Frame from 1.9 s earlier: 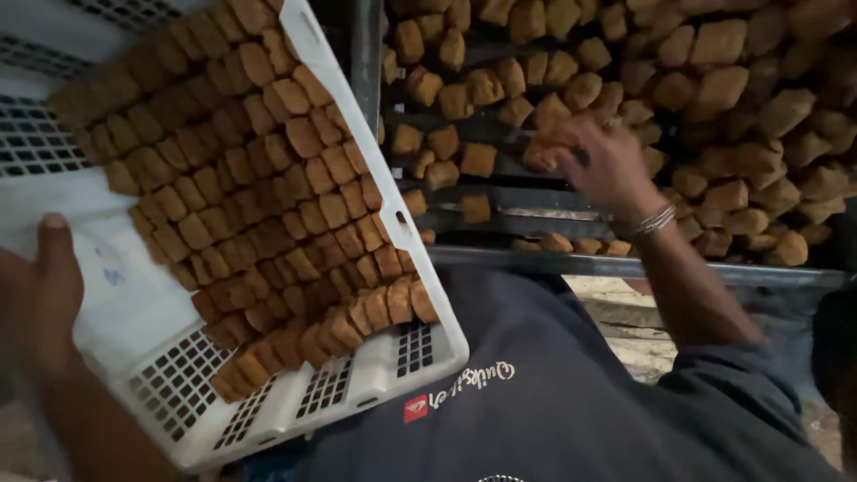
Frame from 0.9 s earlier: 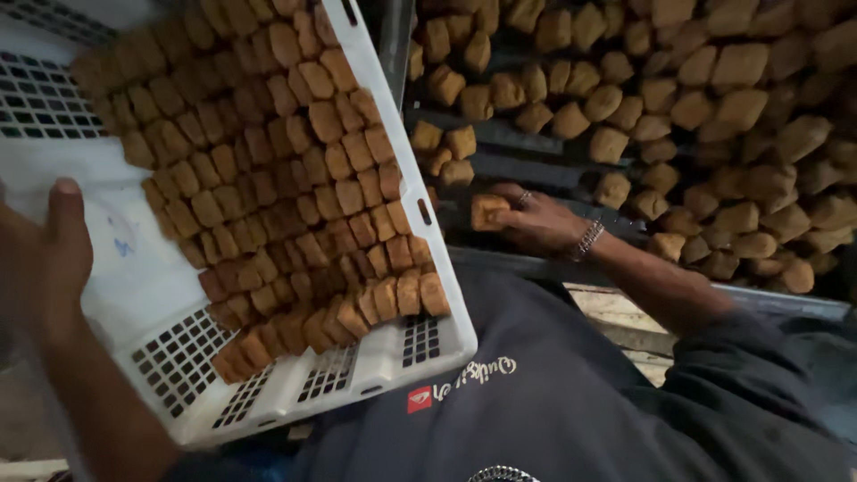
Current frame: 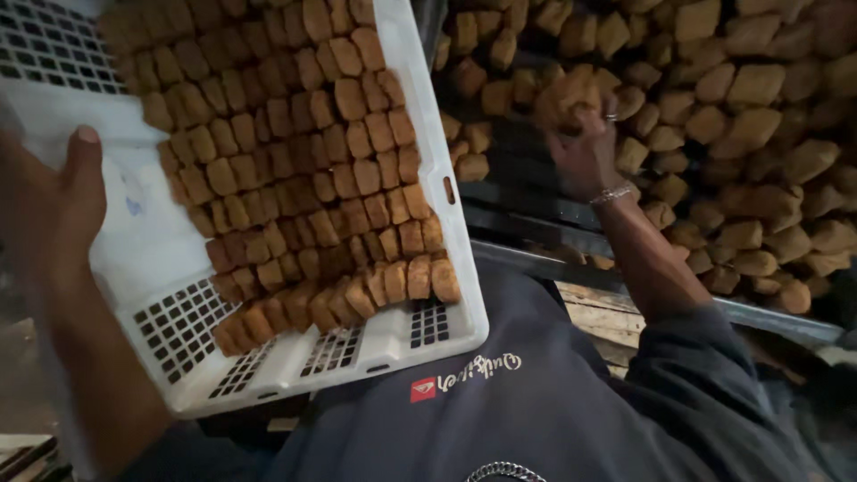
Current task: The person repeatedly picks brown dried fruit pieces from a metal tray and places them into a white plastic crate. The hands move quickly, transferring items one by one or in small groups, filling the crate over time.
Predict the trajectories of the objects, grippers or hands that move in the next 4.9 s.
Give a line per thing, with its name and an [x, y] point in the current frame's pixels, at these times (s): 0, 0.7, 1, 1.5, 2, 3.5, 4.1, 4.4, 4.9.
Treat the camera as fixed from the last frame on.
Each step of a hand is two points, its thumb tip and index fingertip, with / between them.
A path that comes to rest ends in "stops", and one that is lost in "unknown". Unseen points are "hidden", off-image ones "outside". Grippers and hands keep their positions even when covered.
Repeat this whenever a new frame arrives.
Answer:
handful of brown cube pieces: [569, 99] [449, 133] [338, 252] [334, 265] [371, 265] stops
handful of brown cube pieces: hidden hidden hidden hidden hidden [555, 150] [585, 101] [580, 108] [588, 91]
right hand: [550, 137]/[560, 119] [452, 169]/[435, 115] [389, 268]/[387, 258] [345, 257]/[358, 251] unknown

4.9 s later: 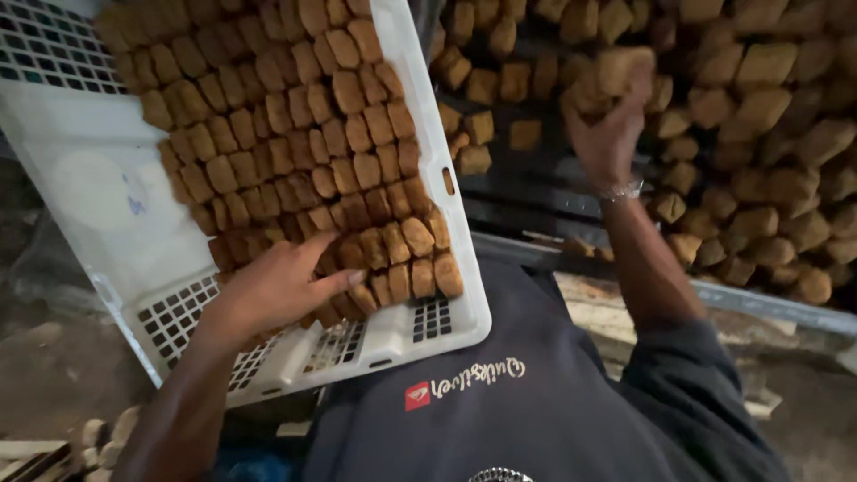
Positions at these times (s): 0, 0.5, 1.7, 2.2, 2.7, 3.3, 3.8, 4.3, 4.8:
handful of brown cube pieces: [605, 78] [564, 103] [211, 280] [203, 281] [291, 287] stops
handful of brown cube pieces: hidden hidden hidden hidden hidden [592, 119] [517, 103] [467, 105] [486, 73]
left hand: [363, 276]/[331, 235] [346, 271]/[312, 245] [153, 271]/[158, 266] [181, 308]/[175, 271] [258, 282]/[237, 314] [255, 270]/[234, 244] [262, 278]/[238, 243] stops
right hand: [567, 110]/[635, 66] [534, 133]/[604, 94] [240, 294]/[214, 280] [241, 278]/[237, 284] outside/[567, 6] [574, 130]/[585, 116] [515, 133]/[524, 96] [467, 131]/[468, 87] [472, 106]/[489, 63]

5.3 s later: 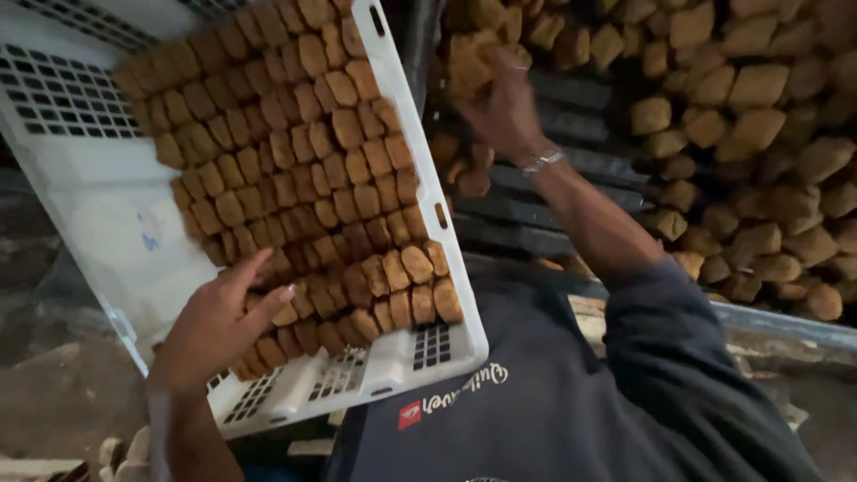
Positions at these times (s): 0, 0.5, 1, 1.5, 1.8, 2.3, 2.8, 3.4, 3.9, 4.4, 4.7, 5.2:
handful of brown cube pieces: [474, 62] [572, 23] [475, 37] [332, 240] [317, 252] [388, 223] stops
handful of brown cube pieces: hidden hidden hidden hidden hidden hidden hidden hidden hidden hidden [623, 144] [626, 98]
left hand: [291, 287]/[264, 247] [284, 282]/[258, 241] [252, 260]/[235, 223] [293, 264]/[293, 246] [306, 268]/[307, 247] [327, 260]/[315, 240] [339, 255]/[322, 233] [345, 254]/[324, 228] stops
right hand: [476, 86]/[495, 39] [560, 52]/outside [466, 112]/[437, 47] [365, 235]/[354, 219] [345, 245]/[353, 237] [493, 42]/outside [513, 80]/[518, 56] [453, 139]/[456, 78] [480, 213]/[450, 195] [522, 185]/[510, 158] [613, 155]/[619, 136] [625, 123]/[635, 96]

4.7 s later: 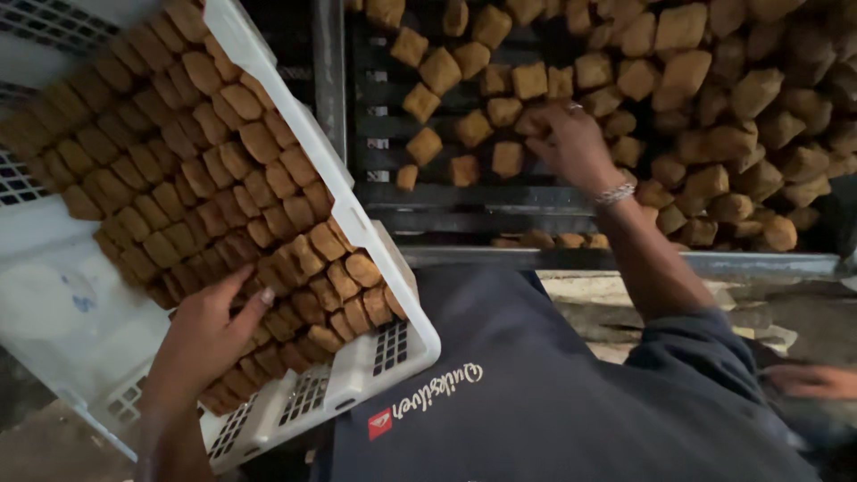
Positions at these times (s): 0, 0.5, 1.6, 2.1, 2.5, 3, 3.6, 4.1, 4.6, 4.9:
handful of brown cube pieces: [538, 120] [533, 72] [427, 68] [422, 37] [394, 18] [438, 74] [105, 360] [188, 295] [201, 331] [201, 331]
handful of brown cube pieces: hidden hidden hidden hidden hidden hidden hidden hidden [468, 179] [512, 181]
left hand: [271, 291]/[245, 267] [272, 290]/[249, 267] [271, 299]/[254, 273] [268, 302]/[248, 276] [261, 302]/[239, 273] [208, 293]/[187, 258] [23, 369]/[20, 356] [142, 283]/[179, 320] [153, 318]/[124, 303] [26, 283]/outside
right hand: [531, 134]/[533, 113] [538, 98]/[541, 68] [428, 102]/[442, 52] [411, 69]/[421, 9] [408, 69]/[409, 8] [453, 112]/[433, 64] [157, 332]/[94, 324] [214, 275]/[221, 261] [457, 81]/[455, 54] [512, 197]/[513, 170]

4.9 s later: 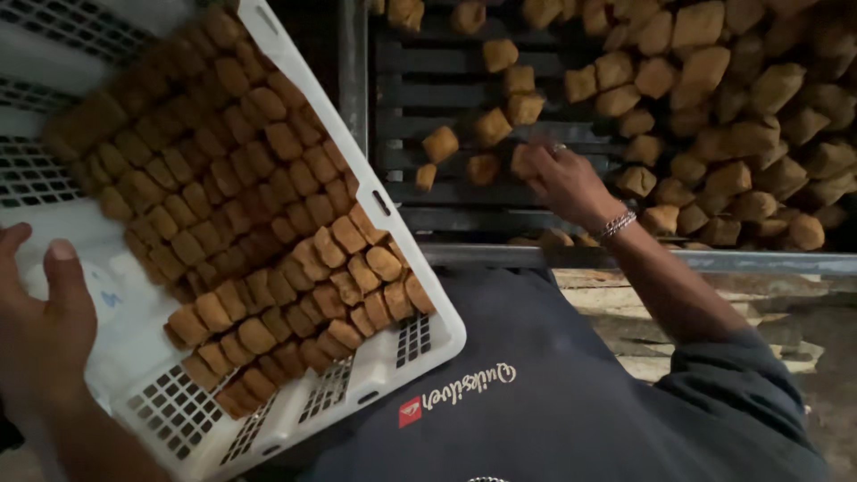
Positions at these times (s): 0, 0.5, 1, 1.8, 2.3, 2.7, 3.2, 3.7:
handful of brown cube pieces: [526, 161] [540, 140] [529, 108] [551, 111] [542, 102] [512, 163] [495, 129] [500, 186]
left hand: [63, 249]/[26, 240] [72, 253]/[45, 247] [91, 265]/[75, 255] [86, 270]/[66, 254] [94, 266]/[72, 251] [96, 270]/[78, 254] [99, 271]/[76, 255] [103, 278]/[83, 262]
right hand: [526, 179]/[526, 152] [541, 162]/[544, 151] [522, 131]/[534, 103] [542, 141]/[555, 111] [533, 128]/[546, 102] [512, 178]/[511, 154] [504, 160]/[496, 133] [502, 198]/[493, 179]

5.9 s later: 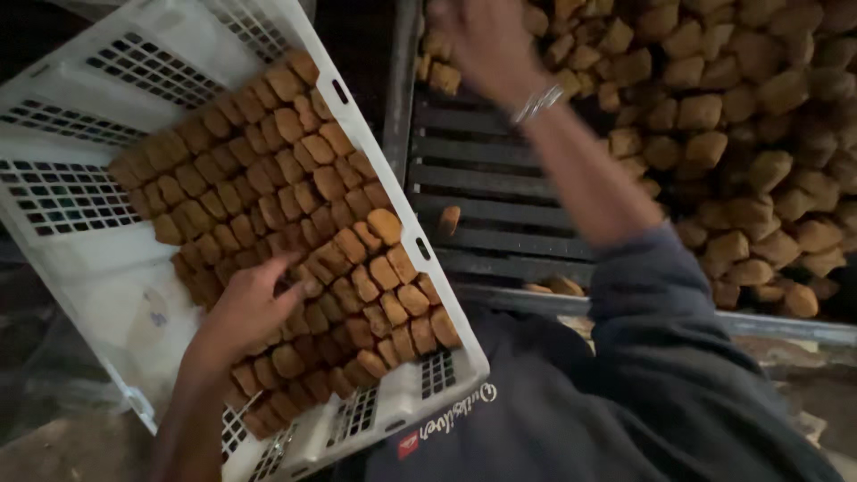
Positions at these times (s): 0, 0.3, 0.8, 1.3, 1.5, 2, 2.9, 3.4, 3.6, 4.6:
handful of brown cube pieces: hidden hidden [589, 99] [579, 116] [548, 104] [473, 143] [542, 51] hidden hidden [203, 305]
left hand: [314, 278]/[298, 249] [313, 272]/[292, 248] [315, 276]/[295, 248] [321, 278]/[302, 250] [320, 278]/[306, 252] [322, 276]/[311, 248] [303, 274]/[285, 245] [270, 281]/[248, 251] [174, 315]/[155, 290] [177, 275]/[173, 343]
right hand: [429, 40]/[425, 23] [495, 143]/[506, 110] [590, 93]/[602, 70] [579, 140]/[582, 106] [539, 120]/[566, 84] [471, 169]/[475, 126] [534, 87]/[551, 45] [547, 66]/[558, 14] unknown

